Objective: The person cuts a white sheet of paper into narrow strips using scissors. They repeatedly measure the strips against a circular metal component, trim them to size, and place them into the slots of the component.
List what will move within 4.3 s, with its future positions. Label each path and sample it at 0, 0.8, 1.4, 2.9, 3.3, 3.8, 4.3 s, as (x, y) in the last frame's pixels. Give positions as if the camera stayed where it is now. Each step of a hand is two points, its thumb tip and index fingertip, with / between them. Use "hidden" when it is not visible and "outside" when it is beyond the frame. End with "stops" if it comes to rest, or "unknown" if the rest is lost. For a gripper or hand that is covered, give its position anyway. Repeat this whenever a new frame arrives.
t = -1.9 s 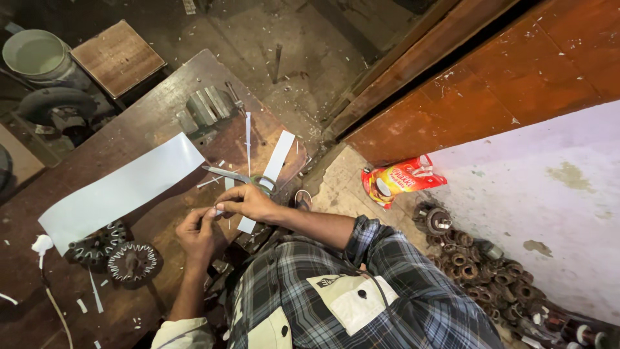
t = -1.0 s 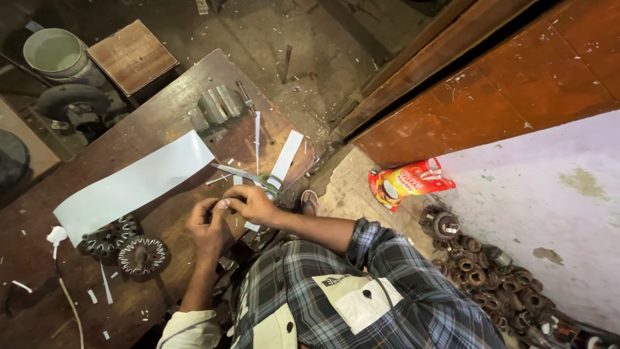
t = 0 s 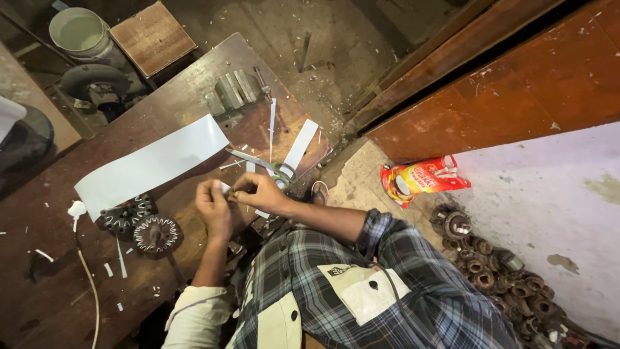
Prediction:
green-handled scissors: (271, 168) (271, 168) (271, 168) (271, 168) (271, 168) (271, 168) (252, 141)
slotted metal stator ring: hidden hidden (213, 181) (221, 174) (224, 172) (225, 171) (217, 175)
small folded white paper piece: (225, 188) (235, 186) (243, 187) hidden hidden hidden hidden
left hand: (218, 183)/(221, 186) (231, 189)/(230, 184) (208, 174)/(202, 166) (216, 168)/(217, 164) (222, 170)/(223, 167) (233, 176)/(210, 167) (229, 174)/(200, 166)
right hand: (235, 195)/(234, 186) (242, 189)/(243, 185) (248, 190)/(250, 186) (242, 183)/(234, 178) (237, 183)/(234, 180) (240, 172)/(241, 169) (256, 157)/(253, 145)

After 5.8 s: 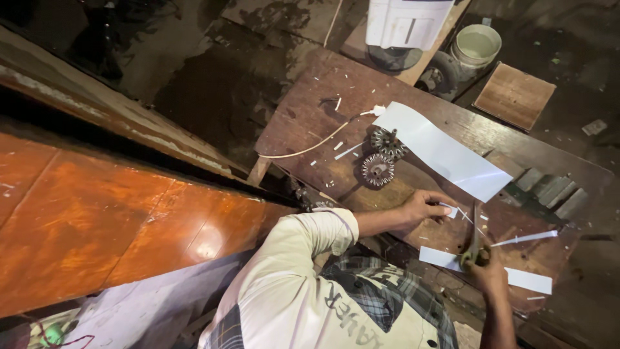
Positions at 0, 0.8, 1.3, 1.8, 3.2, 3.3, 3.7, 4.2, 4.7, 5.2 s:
green-handled scissors: (474, 238) (451, 231) (448, 238) (452, 236) (471, 201) stops
small white paper rectangle: (449, 209) (461, 195) (464, 200) (464, 198) (474, 220) (475, 220) (476, 220) (488, 221) stops
left hand: (448, 211)/(454, 206) (448, 197)/(450, 192) (451, 198)/(454, 193) (452, 197)/(455, 193) (450, 223)/(457, 217) (453, 226)/(460, 213) (452, 210)/(452, 209) (456, 209)/(456, 209) stops
right hand: (466, 258)/(476, 242) (426, 243)/(450, 218) (425, 249)/(450, 222) (436, 247)/(446, 219) (458, 221)/(451, 219) (459, 219)/(455, 217) (464, 218)/(459, 214) stops

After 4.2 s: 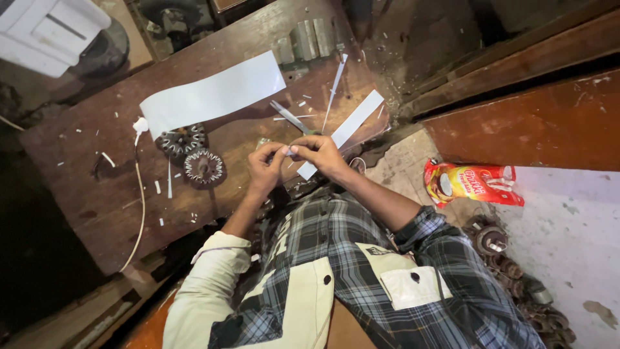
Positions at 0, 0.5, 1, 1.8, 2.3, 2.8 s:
small white paper rectangle: (290, 150) (286, 149) (288, 147) (291, 146) (271, 137) (285, 136)
left hand: (285, 149)/(286, 148) (282, 146)/(284, 147) (283, 145)/(285, 146) (290, 145)/(286, 146) (271, 128)/(273, 132) (282, 138)/(282, 133)
right hand: (294, 148)/(290, 147) (295, 147)/(290, 146) (295, 146)/(291, 144) (295, 150)/(297, 146) (288, 146)/(289, 145) (293, 136)/(292, 129)

